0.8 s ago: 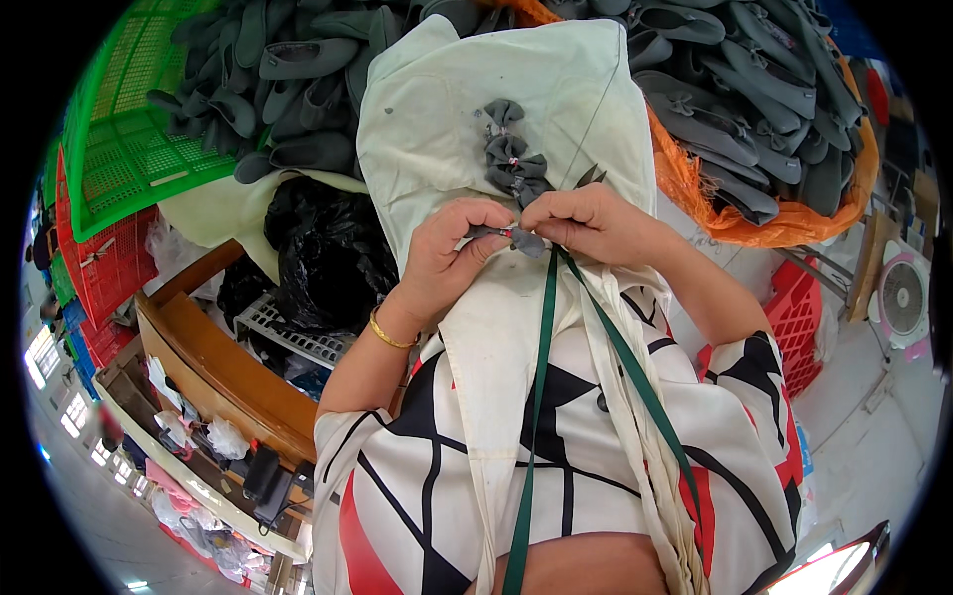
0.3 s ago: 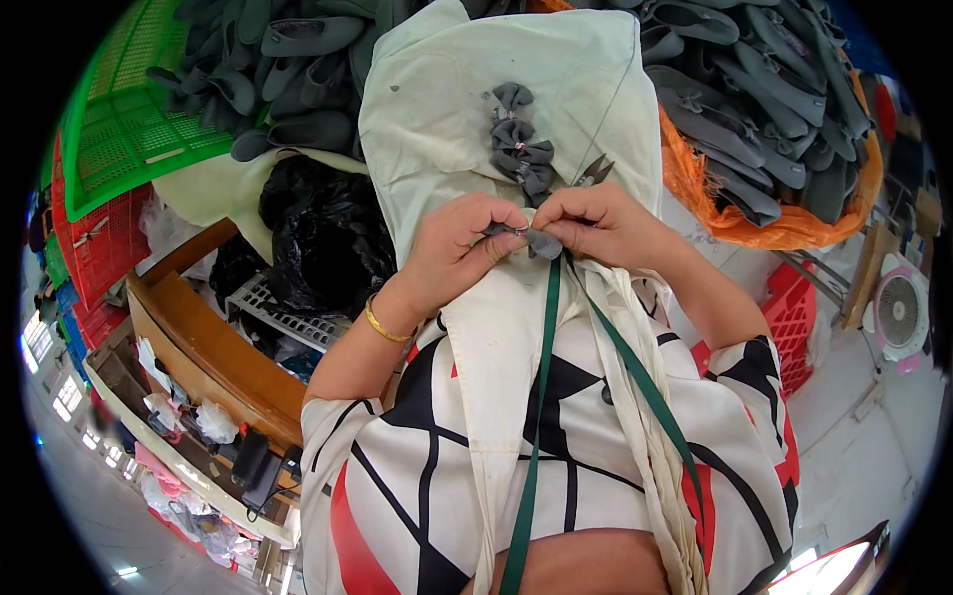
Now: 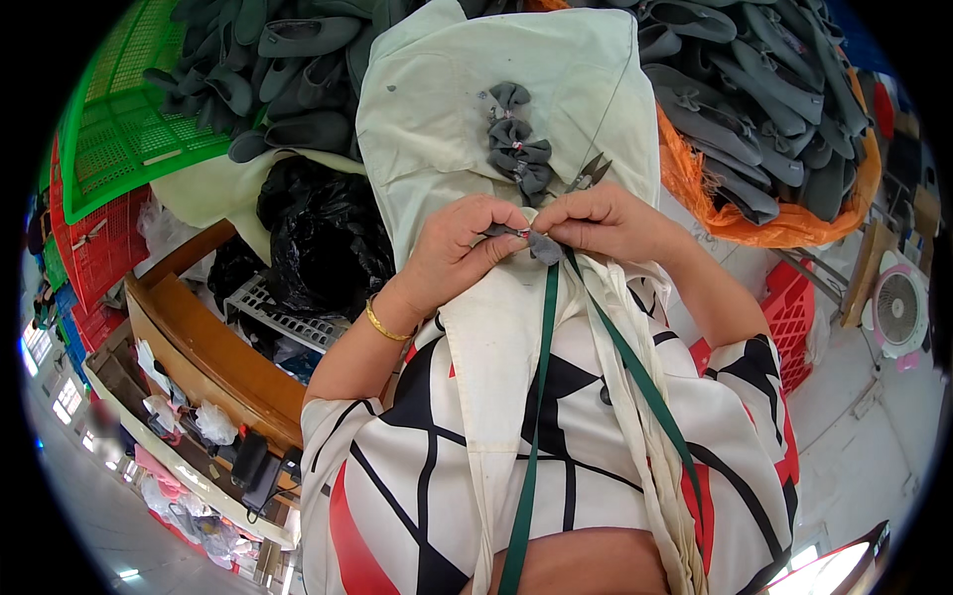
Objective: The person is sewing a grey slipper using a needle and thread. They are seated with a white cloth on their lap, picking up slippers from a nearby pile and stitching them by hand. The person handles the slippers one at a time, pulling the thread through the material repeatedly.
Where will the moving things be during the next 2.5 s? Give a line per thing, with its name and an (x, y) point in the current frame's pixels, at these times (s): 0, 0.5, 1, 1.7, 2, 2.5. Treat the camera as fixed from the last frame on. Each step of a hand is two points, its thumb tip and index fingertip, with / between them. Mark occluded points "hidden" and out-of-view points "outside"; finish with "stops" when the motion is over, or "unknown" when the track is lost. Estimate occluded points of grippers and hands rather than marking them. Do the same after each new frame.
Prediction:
small grey fabric bow: (526, 238) (523, 233) (515, 192) (518, 161) (479, 141) (514, 140)
sewing needle with dark thread: (532, 228) (533, 212) (549, 162) (618, 147) (855, 184) (601, 134)
left hand: (518, 245)/(520, 226) (523, 244)/(525, 223) (520, 204)/(517, 188) (510, 174)/(511, 158) (463, 150)/(462, 132) (534, 139)/(530, 133)
right hand: (556, 237)/(539, 235) (534, 230)/(531, 206) (556, 168)/(557, 154) (650, 121)/(638, 132) (874, 206)/(872, 199) (606, 145)/(602, 123)

